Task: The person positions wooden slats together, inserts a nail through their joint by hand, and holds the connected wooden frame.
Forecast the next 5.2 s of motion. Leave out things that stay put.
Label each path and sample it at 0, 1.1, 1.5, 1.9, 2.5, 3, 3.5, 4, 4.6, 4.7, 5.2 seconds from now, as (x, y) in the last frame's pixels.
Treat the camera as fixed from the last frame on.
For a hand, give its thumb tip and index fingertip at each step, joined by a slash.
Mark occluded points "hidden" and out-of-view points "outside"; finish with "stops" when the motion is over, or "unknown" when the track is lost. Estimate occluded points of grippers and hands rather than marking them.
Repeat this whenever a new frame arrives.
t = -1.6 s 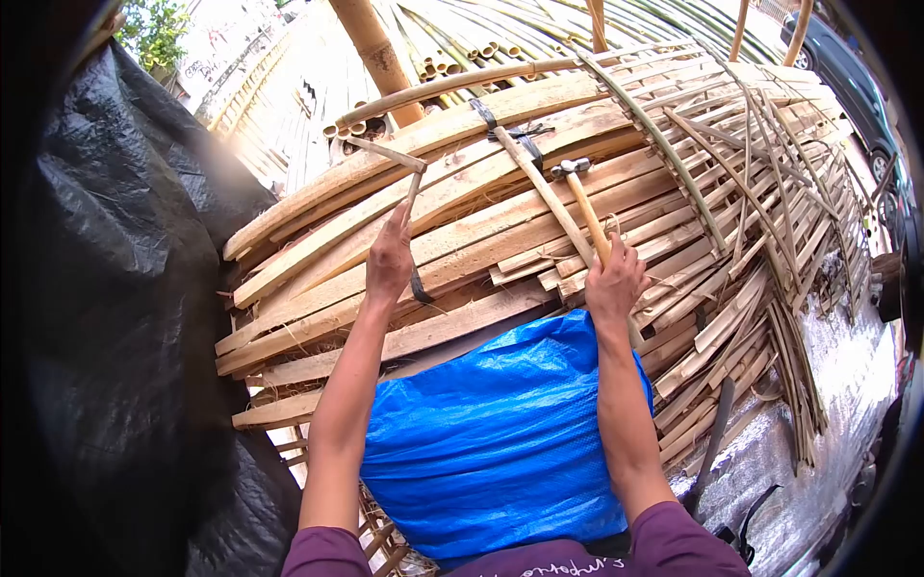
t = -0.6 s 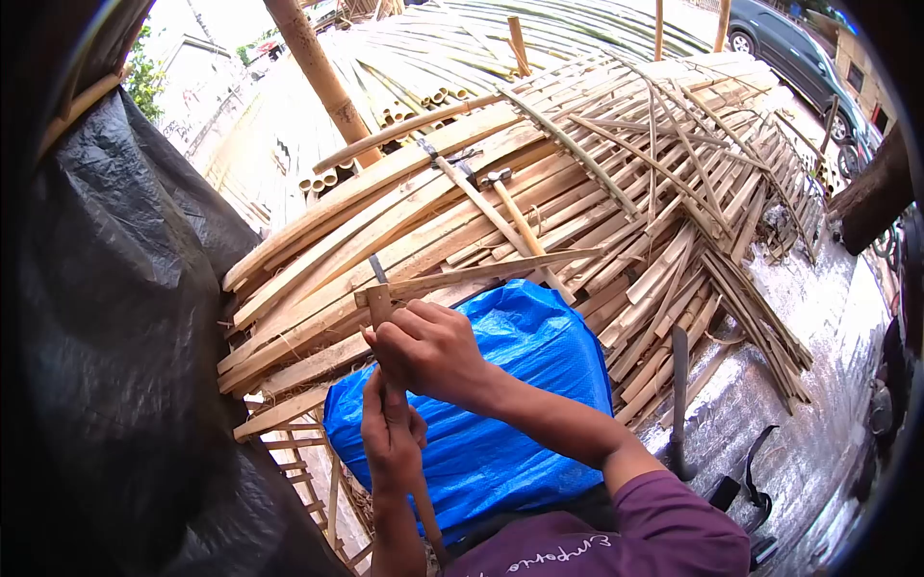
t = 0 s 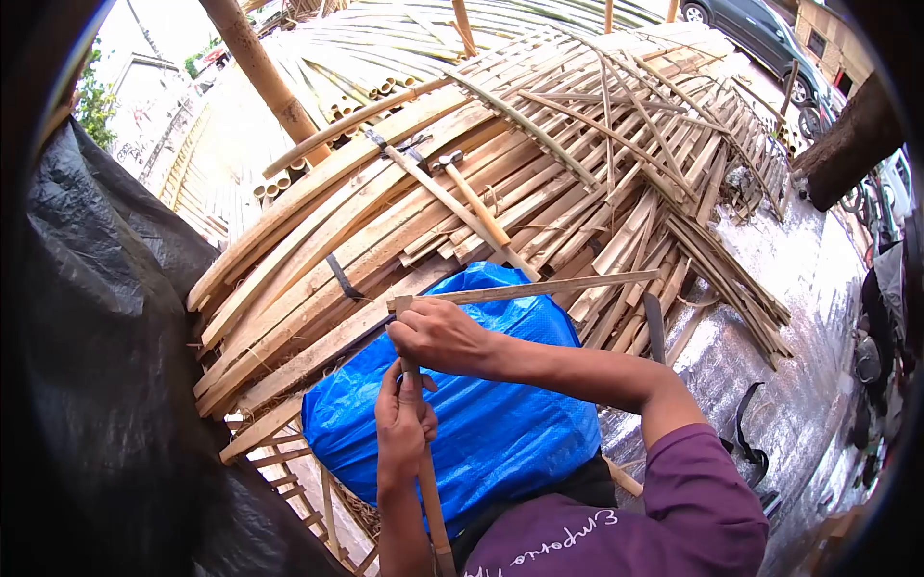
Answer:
L-shaped wooden slat frame: (410, 372) (446, 394) (454, 413) (441, 403) (415, 392) (418, 395) (415, 397) (419, 407) (425, 427) (430, 413) (437, 428)
left hand: (407, 374)/(417, 362) (445, 400)/(446, 384) (452, 419)/(457, 403) (438, 412)/(443, 396) (408, 429)/(415, 405) (412, 431)/(420, 410) (410, 433)/(418, 412) (420, 439)/(426, 422) (429, 452)/(427, 425) (433, 456)/(430, 429) (439, 450)/(437, 425)
right hand: (400, 343)/(409, 336) (445, 371)/(451, 362) (455, 393)/(460, 382) (437, 385)/(452, 374) (457, 375)/(456, 333) (461, 370)/(464, 357) (459, 374)/(462, 361) (432, 409)/(451, 393) (415, 408)/(426, 385) (420, 414)/(415, 376) (429, 412)/(416, 373)

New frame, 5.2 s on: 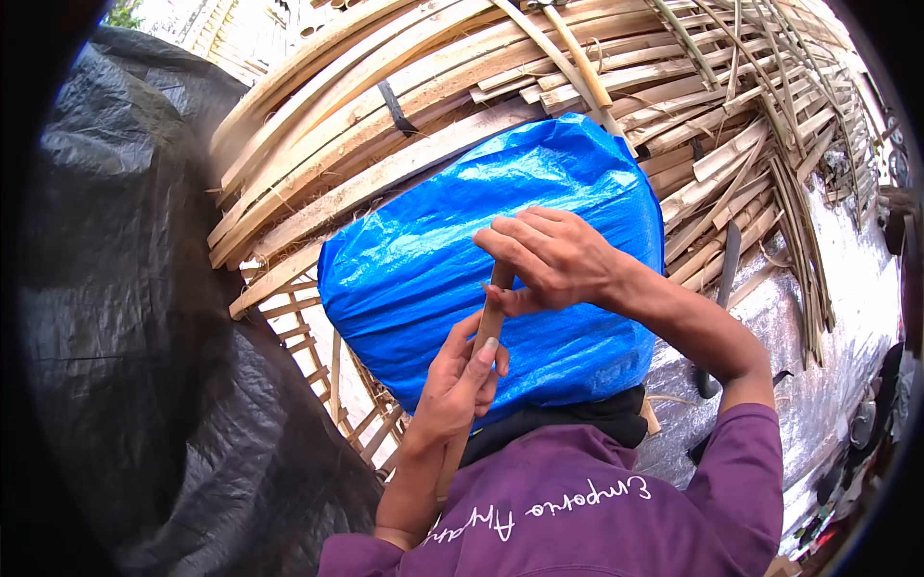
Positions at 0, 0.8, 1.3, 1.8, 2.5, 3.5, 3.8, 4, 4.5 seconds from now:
L-shaped wooden slat frame: (494, 314) (483, 314) (493, 321) (497, 329) (495, 325) (496, 333) (490, 319) (492, 319) (487, 334)
left hand: (489, 344)/(490, 308) (483, 333)/(485, 294) (493, 340)/(498, 305) (501, 342)/(504, 310) (498, 345)/(500, 306) (503, 353)/(504, 321) (498, 340)/(496, 312) (498, 336)/(495, 311) (496, 346)/(493, 321)
right hand: (488, 291)/(485, 234) (486, 282)/(502, 276) (483, 287)/(517, 283) (489, 299)/(524, 300) (483, 287)/(522, 290) (487, 305)/(522, 300) (475, 282)/(511, 280) (480, 285)/(515, 283) (475, 307)/(507, 302)

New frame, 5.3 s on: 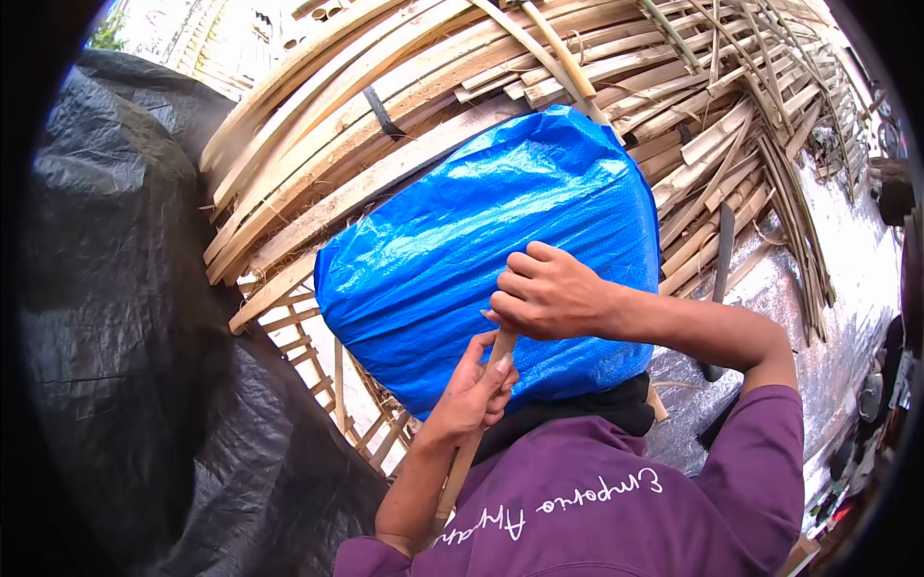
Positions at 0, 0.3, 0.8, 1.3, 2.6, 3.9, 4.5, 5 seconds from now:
L-shaped wooden slat frame: (504, 343) (504, 343) (511, 349) (506, 337) (505, 313) (501, 336) stops
right hand: (497, 317)/(520, 304) (506, 313)/(526, 309) (521, 329)/(525, 317) (508, 313)/(520, 301) (537, 286)/(530, 260) (486, 301)/(515, 300) (498, 297)/(522, 300) (505, 288)/(526, 282)

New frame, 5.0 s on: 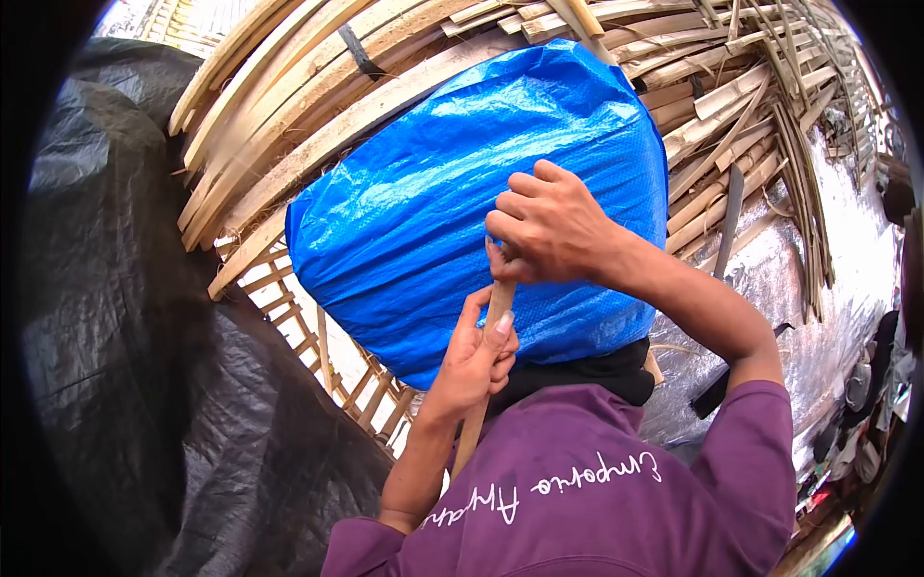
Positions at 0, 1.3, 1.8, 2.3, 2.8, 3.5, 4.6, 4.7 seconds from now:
L-shaped wooden slat frame: (501, 297) (503, 298) (509, 300) (517, 297) (510, 289) (507, 279) stops
left hand: (508, 317)/(508, 293) (512, 312)/(512, 287) (520, 311)/(519, 288) (526, 315)/(524, 287) (517, 316)/(515, 289) (512, 304)/(511, 275) stops
right hand: (498, 243)/(523, 236) (498, 265)/(525, 262) (501, 265)/(532, 268) (509, 242)/(539, 242) (508, 239)/(532, 234) (514, 228)/(545, 256) (523, 233)/(538, 251) (522, 230)/(540, 252)

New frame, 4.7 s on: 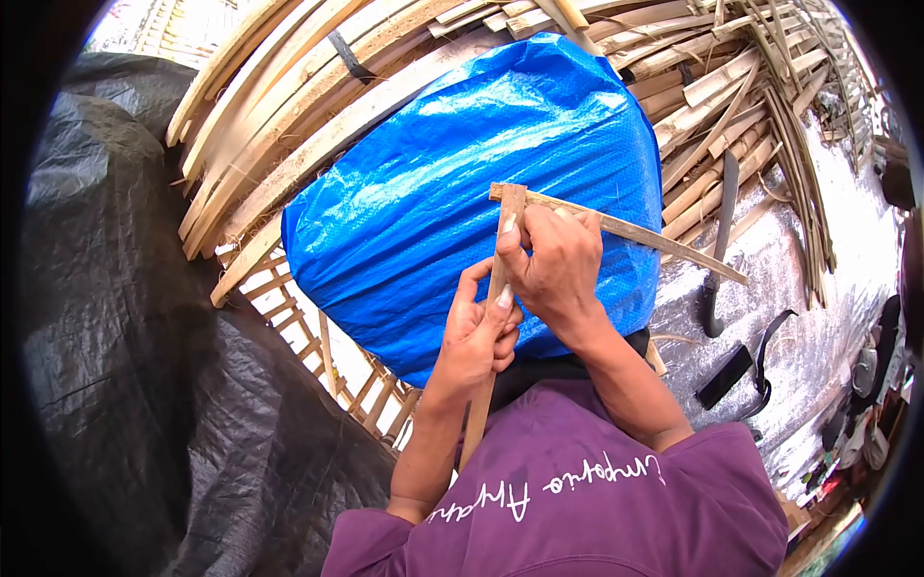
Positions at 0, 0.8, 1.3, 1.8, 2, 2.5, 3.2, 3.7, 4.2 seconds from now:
L-shaped wooden slat frame: (501, 268) (496, 279) (497, 278) (493, 271) (492, 272) (511, 293) (530, 318) (525, 322) (504, 301)
left hand: (509, 292)/(506, 265) (509, 291)/(504, 264) (511, 291)/(503, 262) (505, 288)/(499, 266) (504, 290)/(498, 266) (518, 320)/(517, 295) (533, 345)/(535, 321) (533, 347)/(531, 320) (513, 319)/(511, 296)
right hand: (510, 221)/(529, 243) (495, 239)/(515, 247) (493, 238)/(518, 243) (490, 243)/(501, 228) (491, 249)/(501, 231) (528, 269)/(519, 238) (550, 295)/(561, 268) (547, 296)/(556, 272) (508, 279)/(519, 266)

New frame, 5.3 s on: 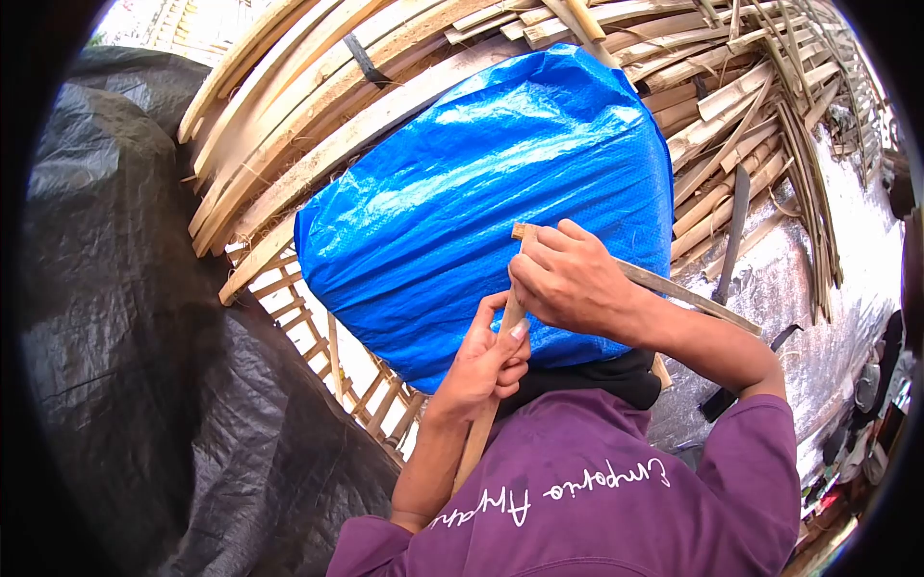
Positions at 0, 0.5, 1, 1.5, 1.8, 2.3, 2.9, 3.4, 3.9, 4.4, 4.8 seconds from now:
L-shaped wooden slat frame: (514, 309) (516, 310) (515, 311) (511, 310) (514, 300) (513, 302) (509, 308) (499, 301) (495, 306) (515, 320) (497, 313)
left hand: (523, 324)/(522, 303) (525, 325)/(524, 304) (520, 328)/(520, 311) (514, 327)/(517, 310) (518, 324)/(518, 308) (518, 323)/(517, 309) (514, 322)/(513, 306) (504, 320)/(505, 306) (501, 322)/(500, 305) (522, 337)/(521, 318) (505, 324)/(504, 308)
right hand: (524, 282)/(535, 277) (524, 288)/(538, 280) (521, 294)/(532, 283) (520, 297)/(524, 285) (524, 286)/(531, 270) (522, 287)/(531, 272) (517, 295)/(527, 279) (504, 282)/(512, 267) (488, 281)/(509, 277) (529, 295)/(536, 282) (486, 278)/(519, 268)

